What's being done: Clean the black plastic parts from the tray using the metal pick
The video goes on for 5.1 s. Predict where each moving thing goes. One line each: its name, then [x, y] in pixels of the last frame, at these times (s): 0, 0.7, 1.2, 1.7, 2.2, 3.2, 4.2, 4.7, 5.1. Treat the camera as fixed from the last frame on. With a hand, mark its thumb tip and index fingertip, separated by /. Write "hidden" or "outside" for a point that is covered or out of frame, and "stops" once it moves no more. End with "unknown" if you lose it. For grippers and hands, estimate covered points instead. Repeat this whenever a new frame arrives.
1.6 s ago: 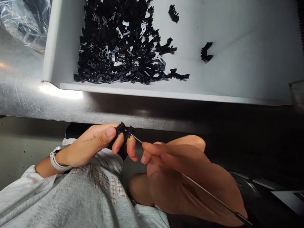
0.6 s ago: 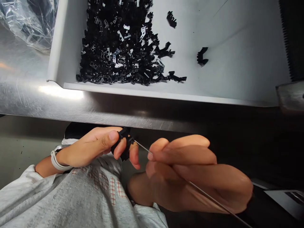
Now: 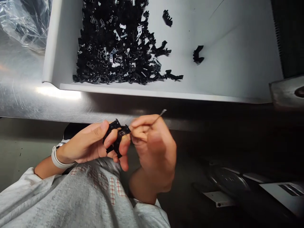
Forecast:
metal pick: [152, 124] [153, 121] [148, 118] [135, 117] [133, 117] [135, 115] [135, 117] [135, 121] [129, 121]
pair of black plastic parts: [117, 135] [122, 136] [119, 133] [113, 136] [110, 135] [110, 131] [115, 130] stops
left hand: [112, 119]/[100, 146] [118, 122]/[108, 146] [115, 121]/[105, 148] [109, 125]/[103, 152] [106, 120]/[97, 146] [108, 117]/[100, 139] [107, 120]/[113, 138] [115, 138]/[115, 147] [116, 143]/[114, 147]
right hand: [147, 126]/[140, 127] [123, 132]/[134, 134] [123, 127]/[128, 125] [106, 140]/[120, 129] [107, 131]/[118, 130] [121, 119]/[124, 126] [114, 128]/[122, 124] [113, 128]/[119, 123] [110, 124]/[112, 124]

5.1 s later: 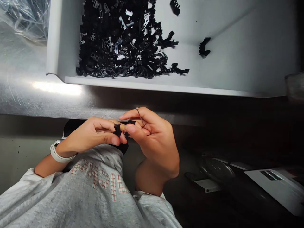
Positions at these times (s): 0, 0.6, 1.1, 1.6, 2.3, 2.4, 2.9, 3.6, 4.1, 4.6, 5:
metal pick: [140, 117] [134, 125] [130, 131] [143, 130] [151, 127] [149, 127] [145, 131] [140, 139] [138, 138] [143, 136] [145, 137]
pair of black plastic parts: [123, 129] [116, 116] [114, 119] [120, 118] [122, 121] [122, 124] [116, 130] [113, 133] [115, 132] [120, 127] [122, 128]
left hand: [127, 141]/[122, 145] [110, 115]/[117, 124] [112, 118]/[120, 125] [120, 120]/[129, 121] [123, 127]/[104, 111] [126, 134]/[119, 120] [114, 136]/[121, 138] [120, 142]/[119, 148] [120, 139]/[125, 140] [125, 132]/[133, 131] [125, 131]/[132, 132]
right hand: [120, 121]/[121, 121] [109, 135]/[109, 129] [104, 130]/[114, 131] [117, 130]/[119, 136] [134, 132]/[128, 136] [132, 131]/[124, 136] [128, 131]/[122, 140] [115, 134]/[115, 139] [121, 138]/[115, 139] [130, 136]/[119, 135] [132, 137]/[122, 138]

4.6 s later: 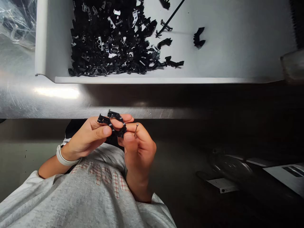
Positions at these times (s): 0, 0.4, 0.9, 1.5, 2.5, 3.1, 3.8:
metal pick: [136, 130] [137, 131] [137, 131] [126, 132] [128, 126] [128, 124] [132, 138]
left hand: [115, 126]/[123, 124] [114, 125]/[123, 126] [115, 125]/[124, 126] [117, 123]/[122, 123] [111, 130]/[119, 129] [103, 127]/[117, 126] [97, 132]/[119, 134]
right hand: [122, 131]/[114, 131] [124, 132]/[116, 134] [124, 131]/[116, 133] [115, 132]/[106, 131] [119, 133]/[108, 125] [115, 128]/[105, 125] [109, 129]/[111, 128]

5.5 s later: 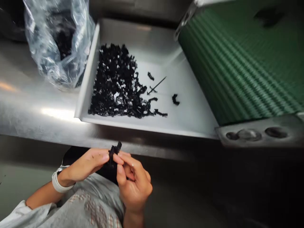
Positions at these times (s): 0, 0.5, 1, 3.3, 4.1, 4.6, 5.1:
metal pick: [133, 172] [143, 167] [140, 164] hidden hidden hidden [193, 181]
pair of black plastic parts: [115, 152] [63, 44] hidden hidden hidden hidden hidden
left hand: [110, 153]/[124, 166] [63, 41]/[69, 48] [120, 113]/[123, 107] unknown
right hand: [120, 161]/[116, 155] [130, 164]/[118, 167] [137, 162]/[120, 168] unknown

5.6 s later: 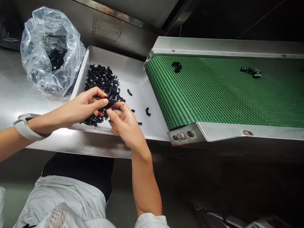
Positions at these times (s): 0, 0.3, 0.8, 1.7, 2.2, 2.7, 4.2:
metal pick: [122, 111] [122, 106] [124, 98] [119, 117] [118, 142] [118, 171] hidden
curved black plastic part: [109, 101] [107, 100] [111, 97] [102, 125] [95, 145] [91, 145] [89, 141]
curved black plastic part: [112, 105] [110, 99] [113, 94] [108, 116] [111, 133] [114, 150] hidden
left hand: [112, 103]/[105, 102] [108, 100]/[105, 100] [110, 105]/[107, 104] [100, 100]/[112, 114] [101, 126]/[119, 141] [99, 133]/[109, 130] [85, 142]/[90, 155]
right hand: [105, 107]/[109, 109] [107, 102]/[111, 103] [108, 95]/[116, 103] [104, 123]/[106, 124] [113, 149]/[104, 151] [111, 146]/[104, 139] unknown

